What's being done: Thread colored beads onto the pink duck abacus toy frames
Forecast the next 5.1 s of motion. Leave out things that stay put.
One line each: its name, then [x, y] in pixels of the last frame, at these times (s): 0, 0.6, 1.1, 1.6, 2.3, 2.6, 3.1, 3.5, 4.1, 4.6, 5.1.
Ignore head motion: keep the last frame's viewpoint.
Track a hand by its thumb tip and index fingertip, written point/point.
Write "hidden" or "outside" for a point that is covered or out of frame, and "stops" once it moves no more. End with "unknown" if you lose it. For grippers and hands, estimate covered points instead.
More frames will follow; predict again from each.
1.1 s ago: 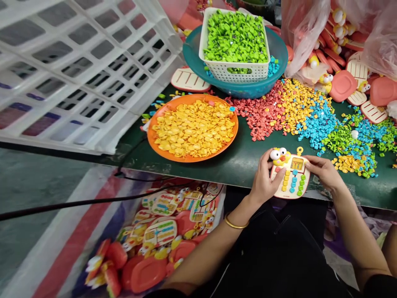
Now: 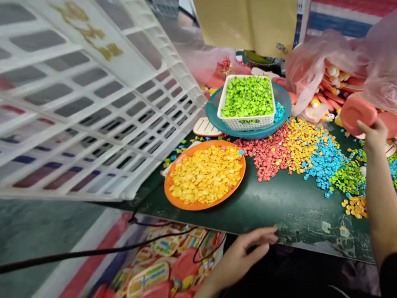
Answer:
pink duck abacus toy: [214, 275] outside stops
pink duck abacus toy: [358, 114] [293, 223] [296, 221] [295, 226] [297, 223] [298, 226] [299, 226] [297, 224] [300, 222] stops
left hand: [269, 246]/[278, 227] [289, 226]/[283, 202] [298, 235]/[291, 203] [297, 235]/[293, 208] [293, 231]/[293, 219] [297, 237]/[295, 223] [300, 238]/[294, 219] [297, 233]/[291, 221] [300, 231]/[294, 223] [297, 230]/[296, 213] [298, 228]/[290, 220]
right hand: [354, 127]/[344, 122] [292, 173]/[291, 177] [306, 212]/[297, 211] [275, 179]/[275, 183] [308, 205]/[301, 203] [311, 217]/[305, 215] [259, 187]/[255, 189] [310, 204]/[310, 208] [299, 210]/[291, 209] [308, 198]/[307, 199] [299, 214]/[290, 213]

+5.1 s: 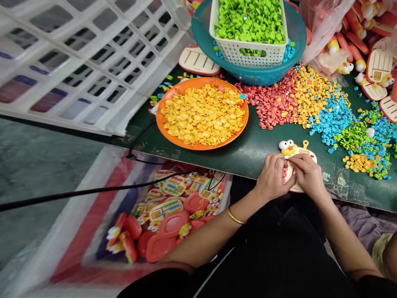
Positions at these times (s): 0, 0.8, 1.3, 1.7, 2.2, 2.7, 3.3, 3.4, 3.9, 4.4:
left hand: [296, 175]/[290, 168] [296, 175]/[296, 160] [297, 174]/[296, 160] [299, 175]/[297, 160] [297, 175]/[304, 164] [300, 178]/[296, 168] [300, 179]/[295, 172] [300, 179]/[297, 168] [301, 178]/[306, 164] [302, 178]/[298, 168]
right hand: [299, 163]/[290, 162] [319, 139]/[318, 138] [315, 159]/[306, 153] [311, 165]/[304, 164] [309, 131]/[304, 132] [313, 163]/[307, 161] [305, 122]/[301, 123] [303, 125]/[301, 126] [320, 146]/[317, 145] [315, 157]/[308, 156]

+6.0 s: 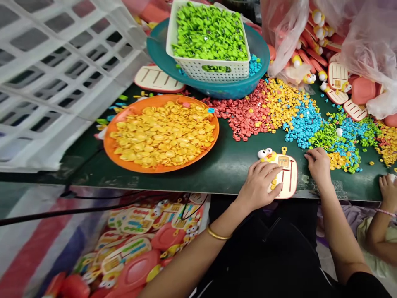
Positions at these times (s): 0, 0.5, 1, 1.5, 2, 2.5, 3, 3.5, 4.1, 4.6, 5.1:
left hand: [282, 184]/[285, 170] [284, 186]/[281, 172] [286, 183]/[290, 168] [291, 192]/[288, 171] [290, 192]/[288, 169] [291, 190]/[288, 178] [290, 187]/[292, 173] [291, 187]/[292, 170] [292, 186]/[296, 166] [293, 185]/[292, 169] [294, 188]/[295, 158]
right hand: [309, 153]/[306, 153] [292, 160]/[290, 159] [304, 146]/[301, 147] [306, 148]/[300, 147] [295, 173]/[287, 171] [299, 154]/[298, 153] [295, 169]/[287, 167] [297, 156]/[296, 157] [313, 150]/[306, 149] [315, 148]/[311, 145] [299, 167]/[289, 159]

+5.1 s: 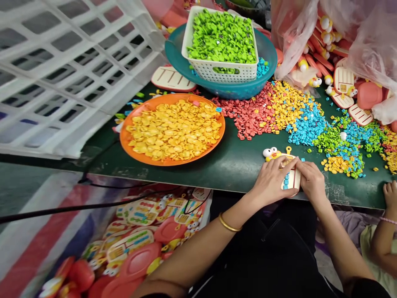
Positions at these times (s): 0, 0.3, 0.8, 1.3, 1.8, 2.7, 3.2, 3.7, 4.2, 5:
left hand: [295, 189]/[296, 159] [300, 192]/[298, 160] [299, 192]/[295, 154] [299, 191]/[299, 162] [299, 192]/[299, 161] [298, 194]/[294, 158] [299, 191]/[294, 156] [298, 188]/[296, 155] [299, 192]/[298, 161] [305, 180]/[300, 188]
right hand: [300, 168]/[291, 160] [309, 161]/[301, 153] [297, 161]/[292, 158] [320, 147]/[317, 148] [310, 152]/[306, 154] [300, 156]/[300, 153] [300, 165]/[292, 160] [298, 170]/[295, 155] [314, 170]/[304, 159] [306, 182]/[298, 180]

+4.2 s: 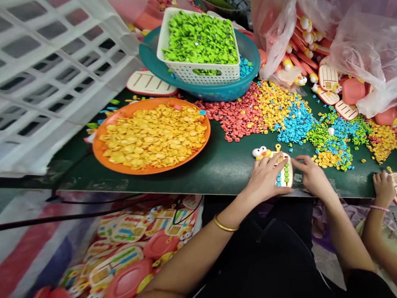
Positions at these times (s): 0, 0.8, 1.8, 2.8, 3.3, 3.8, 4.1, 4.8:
pink duck abacus toy: [277, 171] [274, 171] [277, 174] [271, 187] [199, 232] outside stops
pink duck abacus toy: [288, 76] [288, 76] [288, 76] [288, 76] [307, 80] [329, 84] [255, 189] [265, 171]
left hand: [291, 191]/[288, 160] [293, 178]/[289, 186] [273, 160]/[269, 156] [254, 181]/[234, 166] unknown
right hand: [304, 168]/[294, 158] [295, 181]/[287, 179] [291, 165]/[287, 161] [279, 169]/[278, 162] unknown

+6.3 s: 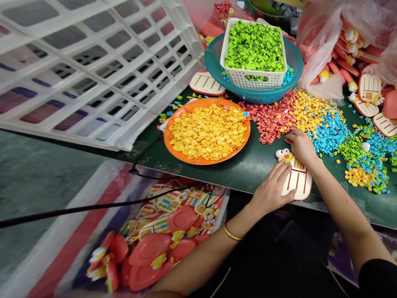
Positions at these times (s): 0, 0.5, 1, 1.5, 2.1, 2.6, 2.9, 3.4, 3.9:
left hand: [295, 190]/[293, 166] [295, 190]/[289, 175] [295, 191]/[289, 179] [296, 190]/[291, 168] [296, 190]/[290, 165] [296, 190]/[290, 167] [296, 190]/[289, 165] [295, 187]/[290, 165] [293, 186]/[288, 173]
right hand: [288, 138]/[284, 140] [307, 164]/[303, 164] [299, 138]/[297, 140] [309, 166]/[303, 161] [295, 137]/[291, 136] [308, 159]/[305, 159] [311, 164]/[304, 162] [295, 170]/[291, 168] [297, 170]/[289, 166]

